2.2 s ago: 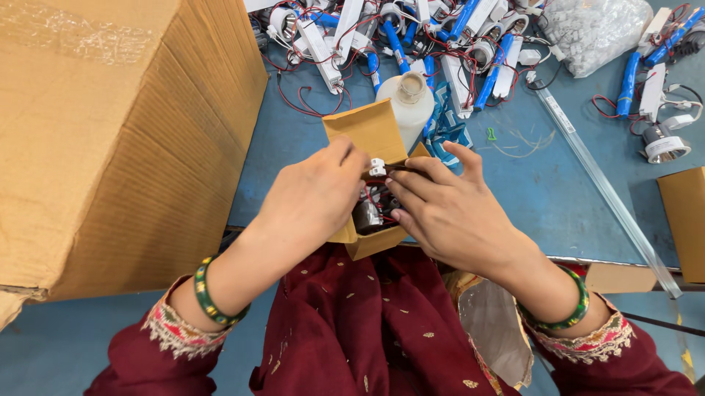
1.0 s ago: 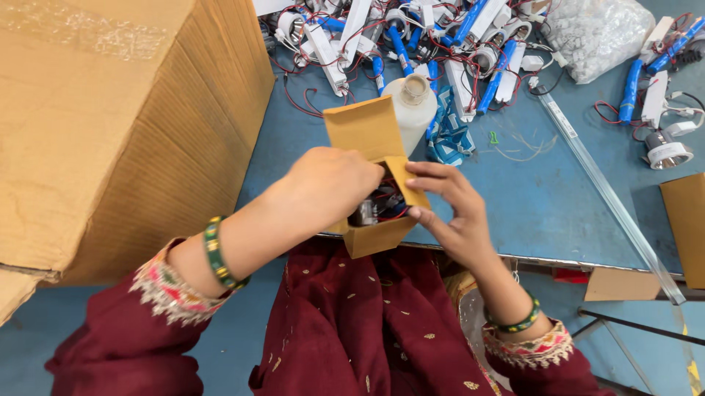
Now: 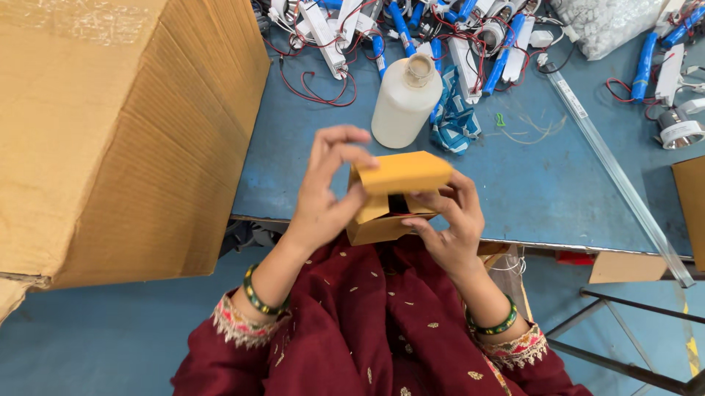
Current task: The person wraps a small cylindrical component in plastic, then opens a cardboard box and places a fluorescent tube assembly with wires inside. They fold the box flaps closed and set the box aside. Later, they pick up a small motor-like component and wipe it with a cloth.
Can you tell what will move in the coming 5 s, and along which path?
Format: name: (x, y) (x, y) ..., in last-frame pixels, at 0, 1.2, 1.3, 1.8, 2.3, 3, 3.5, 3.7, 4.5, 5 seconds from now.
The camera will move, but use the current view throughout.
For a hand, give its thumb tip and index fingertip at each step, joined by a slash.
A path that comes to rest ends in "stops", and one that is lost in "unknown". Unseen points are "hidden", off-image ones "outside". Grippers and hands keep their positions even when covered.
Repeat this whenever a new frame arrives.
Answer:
small brown cardboard box: (394, 198) (401, 187) (400, 189) (393, 188) (391, 201) (381, 190) (399, 180) (402, 176) (387, 180) (382, 182)
left hand: (372, 189)/(369, 163) (385, 227)/(382, 166) (387, 223)/(378, 161) (388, 241)/(378, 213) (382, 234)/(379, 206) (377, 225)/(360, 191) (411, 223)/(390, 182) (413, 219)/(393, 177) (404, 220)/(376, 183) (404, 213)/(354, 159)
right hand: (400, 217)/(418, 192) (424, 202)/(437, 185) (426, 203)/(436, 189) (421, 196)/(428, 173) (413, 266)/(378, 167) (394, 224)/(356, 153) (409, 233)/(377, 127) (412, 230)/(378, 145) (396, 240)/(376, 142) (398, 235)/(367, 137)

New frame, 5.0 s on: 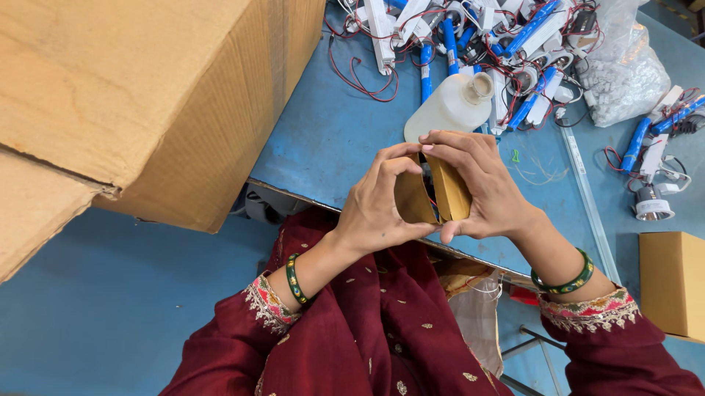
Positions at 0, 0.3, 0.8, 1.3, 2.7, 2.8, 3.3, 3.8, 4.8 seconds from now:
small brown cardboard box: (432, 192) (438, 185) (445, 178) (446, 177) (420, 190) (414, 191) (411, 187) (415, 188) (393, 203)
left hand: (438, 226)/(413, 165) (444, 221)/(418, 153) (441, 215)/(426, 146) (446, 210)/(425, 141) (426, 222)/(402, 140) (420, 227)/(397, 143) (423, 221)/(398, 139) (428, 238)/(405, 145) (419, 228)/(397, 148)
right hand: (438, 244)/(431, 149) (448, 240)/(434, 139) (446, 219)/(437, 124) (448, 211)/(431, 146) (415, 236)/(406, 136) (407, 241)/(394, 139) (414, 203)/(388, 147) (426, 244)/(410, 129) (388, 254)/(395, 143)

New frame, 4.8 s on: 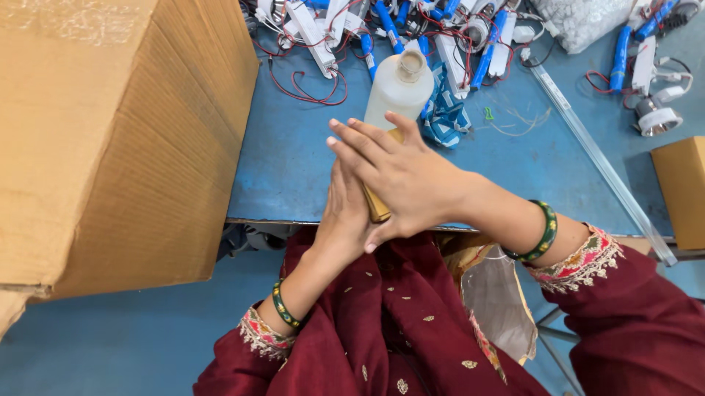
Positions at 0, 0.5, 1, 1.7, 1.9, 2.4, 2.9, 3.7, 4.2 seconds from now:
small brown cardboard box: (378, 192) (311, 197) (558, 204) (640, 175) (649, 170) (660, 173) stops
long clear plastic tube: (599, 160) (599, 160) (599, 160) (599, 160) (599, 160) (664, 114) (644, 172) outside outside
left hand: (397, 212)/(347, 141) (317, 244)/(289, 177) (405, 226)/(412, 209) (462, 186)/(463, 177) (466, 186)/(468, 177) (468, 189)/(469, 182) (447, 191)/(448, 188) (478, 187)/(476, 179) (489, 183)/(486, 173)
right hand: (367, 249)/(334, 138) (342, 261)/(306, 208) (618, 248)/(668, 256) (669, 189)/outside (678, 180)/outside (636, 228)/(655, 222) (638, 298)/(648, 300) outside outside

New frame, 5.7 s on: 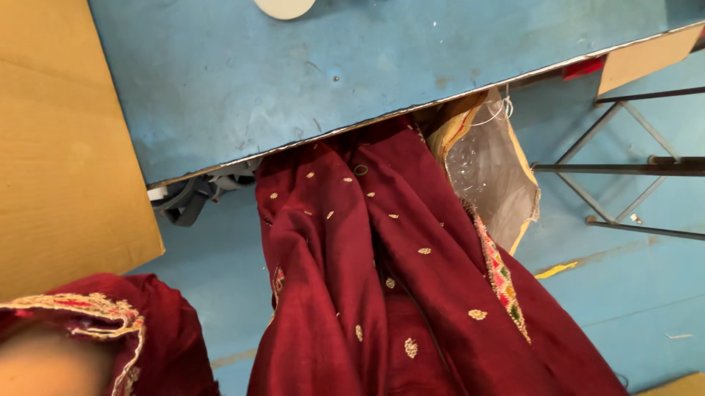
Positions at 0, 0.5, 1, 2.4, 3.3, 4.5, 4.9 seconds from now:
right hand: (639, 168)/(655, 161) (606, 175)/(624, 168) (592, 178)/(611, 169) outside outside outside outside

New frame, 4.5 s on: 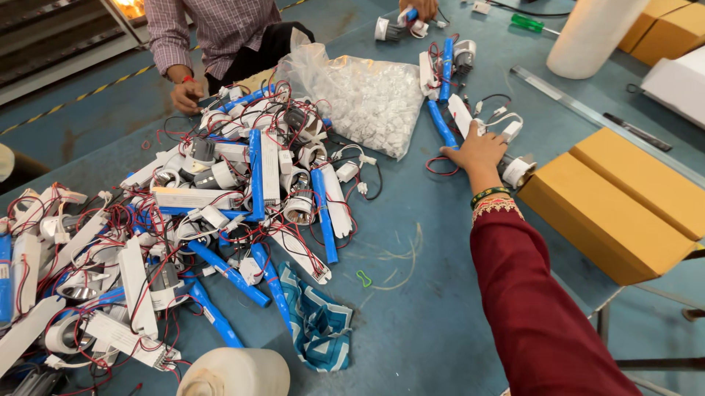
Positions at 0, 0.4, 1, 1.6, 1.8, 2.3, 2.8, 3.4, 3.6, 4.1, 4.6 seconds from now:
round spotlight with wired driver and blue battery: (512, 169) (519, 199) (502, 370) outside outside outside outside outside outside outside outside
blue patterned cloth: (316, 322) (316, 322) (316, 322) (316, 322) (330, 321) (352, 395) outside outside outside outside outside
right hand: (438, 149)/(476, 116) (448, 183)/(473, 155) (435, 333)/(459, 296) outside/(468, 344) outside/(459, 358) outside outside outside outside outside outside

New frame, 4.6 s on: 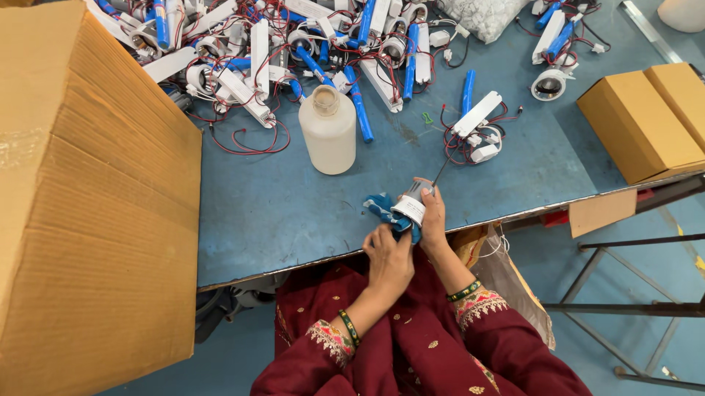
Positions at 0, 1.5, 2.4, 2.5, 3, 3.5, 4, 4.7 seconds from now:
blue patterned cloth: (391, 216) (393, 207) (405, 239) (405, 236) (375, 226) (398, 202) (380, 233) (372, 205)
left hand: (408, 246)/(411, 226) (381, 228)/(389, 213) (395, 223)/(398, 216) (394, 221)/(398, 215) (367, 212)/(366, 199) (393, 224)/(409, 206) (388, 251)/(380, 236) (367, 221)/(362, 201)
right hand: (425, 189)/(416, 179) (415, 193)/(408, 182) (426, 185)/(410, 176) (425, 183)/(411, 169) (417, 183)/(412, 180) (416, 178)/(414, 184) (420, 181)/(414, 186) (433, 178)/(412, 183)

